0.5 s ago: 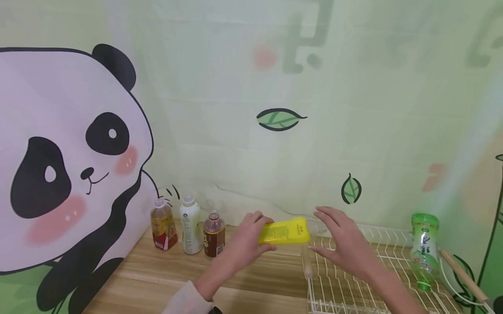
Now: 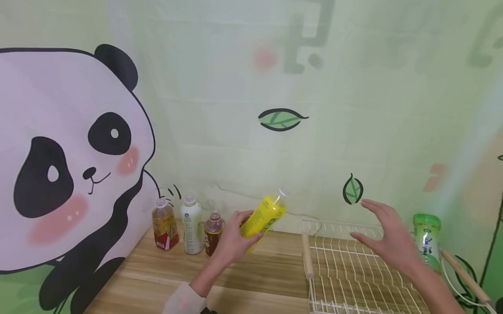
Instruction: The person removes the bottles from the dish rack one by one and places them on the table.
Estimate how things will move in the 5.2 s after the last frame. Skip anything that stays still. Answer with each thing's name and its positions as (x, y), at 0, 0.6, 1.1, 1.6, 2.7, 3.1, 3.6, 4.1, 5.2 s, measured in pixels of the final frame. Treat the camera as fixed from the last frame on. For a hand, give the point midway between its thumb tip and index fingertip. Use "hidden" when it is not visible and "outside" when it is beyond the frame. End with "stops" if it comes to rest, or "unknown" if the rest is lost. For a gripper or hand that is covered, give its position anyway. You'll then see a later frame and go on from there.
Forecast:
yellow-labeled plastic bottle: (263, 218) (250, 225) (245, 231) stops
green tea bottle: (427, 248) (427, 248) (427, 248) (425, 249) (424, 248) (426, 249) (425, 248) (412, 237) (316, 243)
left hand: (255, 218) (246, 224) (242, 230) (241, 233) (241, 234) (240, 235) (239, 237) (237, 246) (296, 229)
right hand: (344, 213) (396, 216) (409, 230) (412, 238) (406, 251) (406, 253) (402, 251) (396, 239) (319, 239)

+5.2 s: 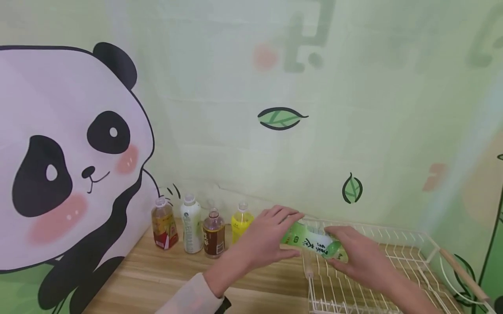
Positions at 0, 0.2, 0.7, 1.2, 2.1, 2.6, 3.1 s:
green tea bottle: (315, 242) (314, 244) (309, 244) (309, 235) (290, 226) (284, 236) (280, 238)
left hand: (296, 228) (298, 232) (294, 235) (296, 229) (281, 224) (279, 233) (274, 235)
right hand: (318, 238) (314, 240) (310, 238) (309, 230) (330, 232) (321, 278) (324, 293)

